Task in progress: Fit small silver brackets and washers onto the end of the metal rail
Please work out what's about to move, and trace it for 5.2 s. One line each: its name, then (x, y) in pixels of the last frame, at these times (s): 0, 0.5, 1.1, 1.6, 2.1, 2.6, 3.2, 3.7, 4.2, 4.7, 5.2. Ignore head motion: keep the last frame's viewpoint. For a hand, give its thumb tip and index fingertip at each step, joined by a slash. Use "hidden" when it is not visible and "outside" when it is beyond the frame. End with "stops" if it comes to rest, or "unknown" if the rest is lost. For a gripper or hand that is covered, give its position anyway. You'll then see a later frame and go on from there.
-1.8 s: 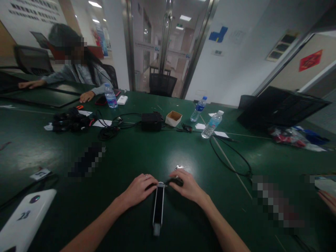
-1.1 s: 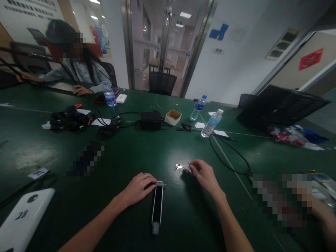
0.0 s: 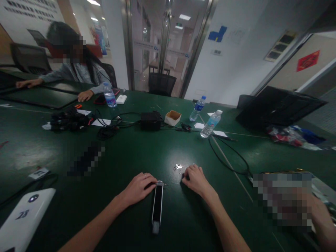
right hand: (185, 177)/(186, 179) (170, 187)/(169, 188) (168, 188)/(166, 186) (168, 188)/(164, 186) (166, 187)/(163, 182) (182, 174)/(179, 174) (169, 185)/(168, 186) (169, 187)/(168, 187) (171, 180)/(170, 179) (183, 172)/(182, 173) (177, 181)/(176, 182)

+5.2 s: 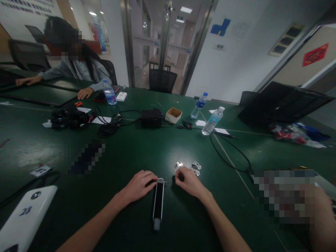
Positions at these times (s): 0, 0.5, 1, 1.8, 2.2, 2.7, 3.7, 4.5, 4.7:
right hand: (178, 178)/(176, 179) (171, 182)/(169, 182) (168, 185)/(169, 183) (182, 168)/(179, 163) (182, 168)/(179, 165) (180, 168)/(176, 166) (170, 182)/(168, 184) stops

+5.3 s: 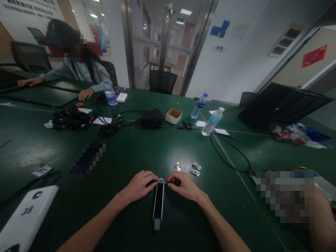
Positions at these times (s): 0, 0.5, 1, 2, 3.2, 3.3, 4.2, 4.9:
right hand: (170, 185)/(168, 183) (175, 175)/(174, 174) (181, 172)/(180, 173) (183, 173)/(183, 174) (175, 178)/(172, 178) (173, 180)/(170, 181) (175, 182)/(170, 183) (170, 185)/(169, 183)

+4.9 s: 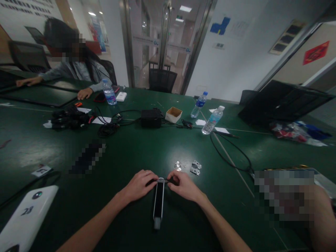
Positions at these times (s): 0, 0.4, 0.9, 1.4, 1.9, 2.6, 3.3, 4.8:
small silver washer: (167, 181) (166, 181) (166, 181) (166, 181) (166, 181) (166, 181) (166, 181) (168, 173)
right hand: (170, 184)/(169, 182) (168, 184)/(167, 182) (168, 184)/(167, 182) (168, 183)/(168, 183) (168, 183)/(168, 183) (167, 184)/(167, 182) (167, 183)/(166, 183) (179, 162)/(169, 166)

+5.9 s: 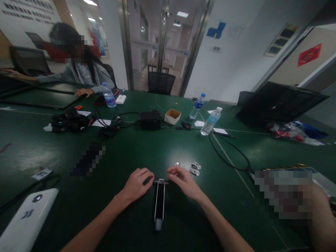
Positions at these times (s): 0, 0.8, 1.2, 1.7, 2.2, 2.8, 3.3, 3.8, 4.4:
left hand: (152, 178)/(154, 179) (152, 182)/(153, 183) (153, 182)/(153, 183) (153, 182)/(153, 183) (153, 182)/(157, 181) (154, 183)/(158, 181) (155, 183)/(157, 182) stops
right hand: (169, 176)/(166, 173) (171, 185)/(169, 185) (171, 185)/(169, 185) (172, 185)/(169, 184) (171, 184)/(168, 184) (171, 184)/(169, 183) (171, 183)/(169, 183) (171, 184)/(168, 184) (182, 172)/(180, 170)

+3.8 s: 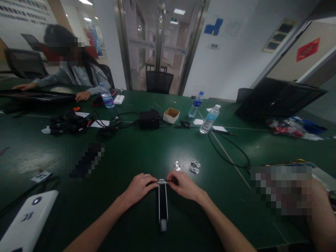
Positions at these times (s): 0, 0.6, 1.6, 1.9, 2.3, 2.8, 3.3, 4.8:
small silver washer: hidden (178, 169) (178, 170) (177, 173) (175, 175) (170, 177) (159, 185) hidden
right hand: (170, 183)/(168, 183) (182, 170)/(180, 168) (180, 171)/(177, 170) (179, 173)/(178, 174) (179, 174)/(178, 174) (173, 178)/(172, 180) (161, 186)/(162, 188) (172, 183)/(170, 184)

